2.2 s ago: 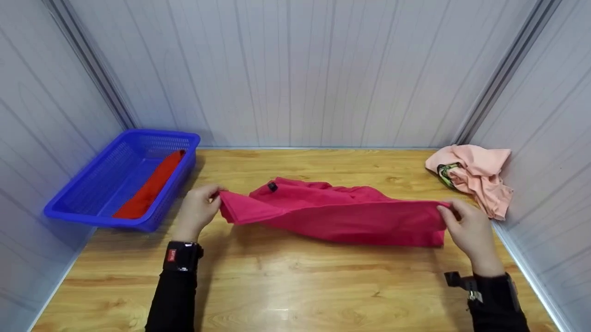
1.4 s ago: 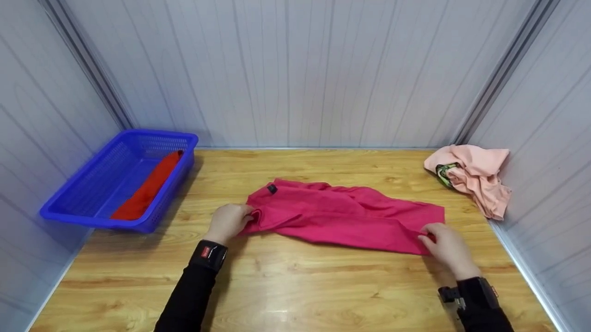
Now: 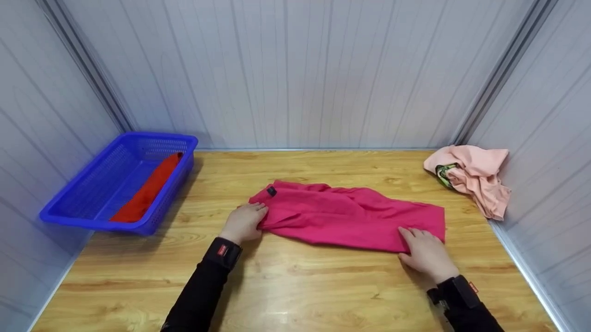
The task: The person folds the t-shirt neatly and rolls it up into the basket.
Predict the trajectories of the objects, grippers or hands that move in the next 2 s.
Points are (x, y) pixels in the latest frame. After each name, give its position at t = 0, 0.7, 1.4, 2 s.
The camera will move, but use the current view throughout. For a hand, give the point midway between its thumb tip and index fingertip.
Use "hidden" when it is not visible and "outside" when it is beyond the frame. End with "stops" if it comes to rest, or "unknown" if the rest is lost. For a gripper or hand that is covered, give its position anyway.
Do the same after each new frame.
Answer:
magenta t-shirt: (344, 217) (342, 218) (322, 201) (315, 202)
left hand: (260, 217) (249, 225) (217, 186) (196, 182)
right hand: (397, 239) (404, 239) (409, 187) (420, 184)

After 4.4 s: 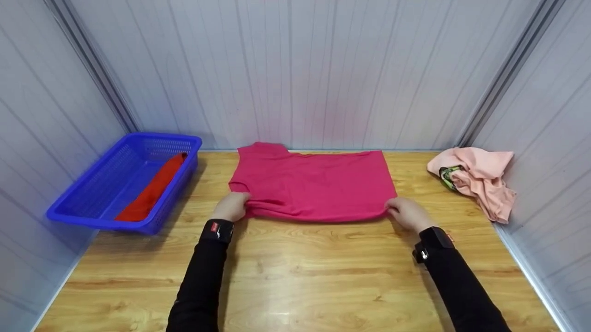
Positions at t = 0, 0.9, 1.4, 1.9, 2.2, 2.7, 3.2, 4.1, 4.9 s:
magenta t-shirt: (313, 186) (314, 189) (314, 189) (313, 190) (314, 189) (314, 189) (314, 192) (314, 199) (313, 207)
left hand: (240, 206) (239, 215) (245, 211) (246, 208) (249, 211) (250, 208) (243, 193) (255, 226) (256, 248)
right hand: (384, 209) (384, 221) (387, 207) (389, 199) (387, 201) (389, 205) (397, 197) (408, 228) (405, 248)

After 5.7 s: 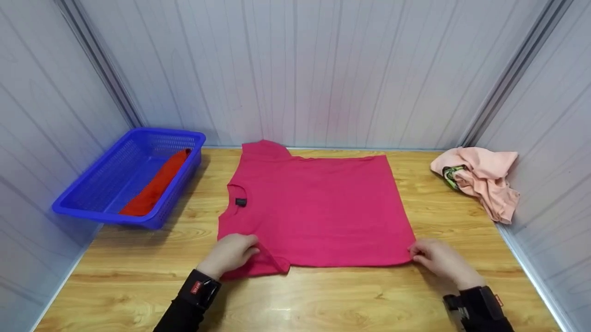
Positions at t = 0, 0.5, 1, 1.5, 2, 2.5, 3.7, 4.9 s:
magenta t-shirt: (315, 210) (315, 210) (315, 211) (315, 211) (315, 211) (314, 210) (313, 198) (315, 195)
left hand: (254, 250) (254, 243) (222, 241) (221, 255) (219, 243) (213, 241) (208, 200) (228, 161)
right hand: (409, 256) (408, 257) (408, 258) (410, 260) (411, 257) (414, 253) (417, 225) (408, 210)

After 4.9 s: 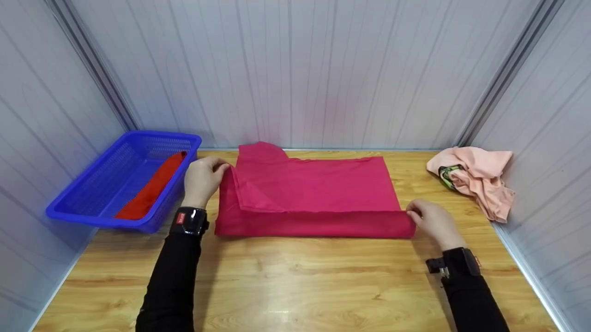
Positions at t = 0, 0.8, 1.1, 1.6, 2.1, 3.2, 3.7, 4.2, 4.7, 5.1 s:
magenta t-shirt: (312, 196) (313, 197) (313, 197) (312, 196) (312, 196) (313, 197) (313, 197) (313, 200) (312, 206) (312, 212)
left hand: (225, 163) (224, 167) (226, 165) (229, 164) (225, 179) (239, 222) (237, 230) (237, 238) (234, 249) (233, 257)
right hand: (405, 210) (399, 205) (397, 203) (396, 203) (395, 203) (390, 229) (389, 230) (391, 235) (394, 243) (395, 249)

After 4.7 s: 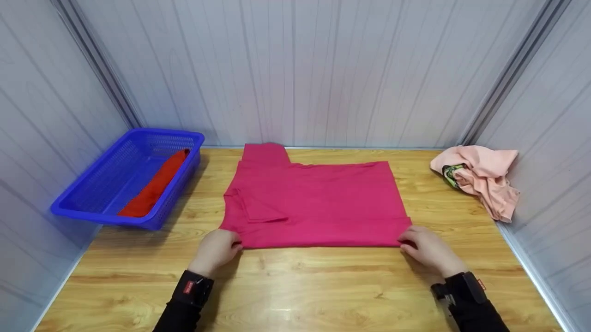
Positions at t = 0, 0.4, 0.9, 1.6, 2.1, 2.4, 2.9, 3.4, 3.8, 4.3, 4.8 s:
magenta t-shirt: (315, 205) (315, 210) (315, 215) stops
left hand: (237, 247) (235, 255) (234, 259) (244, 232) (244, 232) (243, 228) (257, 200) (256, 201) (245, 228) (237, 246) (236, 250)
right hand: (396, 242) (398, 248) (400, 253) stops

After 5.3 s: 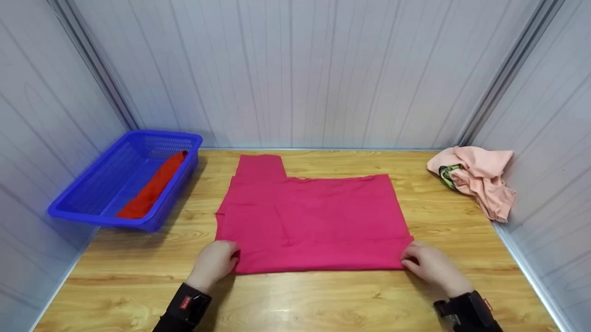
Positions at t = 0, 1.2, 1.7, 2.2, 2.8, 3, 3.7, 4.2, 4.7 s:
left hand: (232, 257) (227, 269) (231, 248) (225, 210) (223, 196) (223, 194) (228, 193) stops
right hand: (399, 261) (399, 273) (396, 263) (396, 240) (396, 218) (396, 213) (393, 201) stops

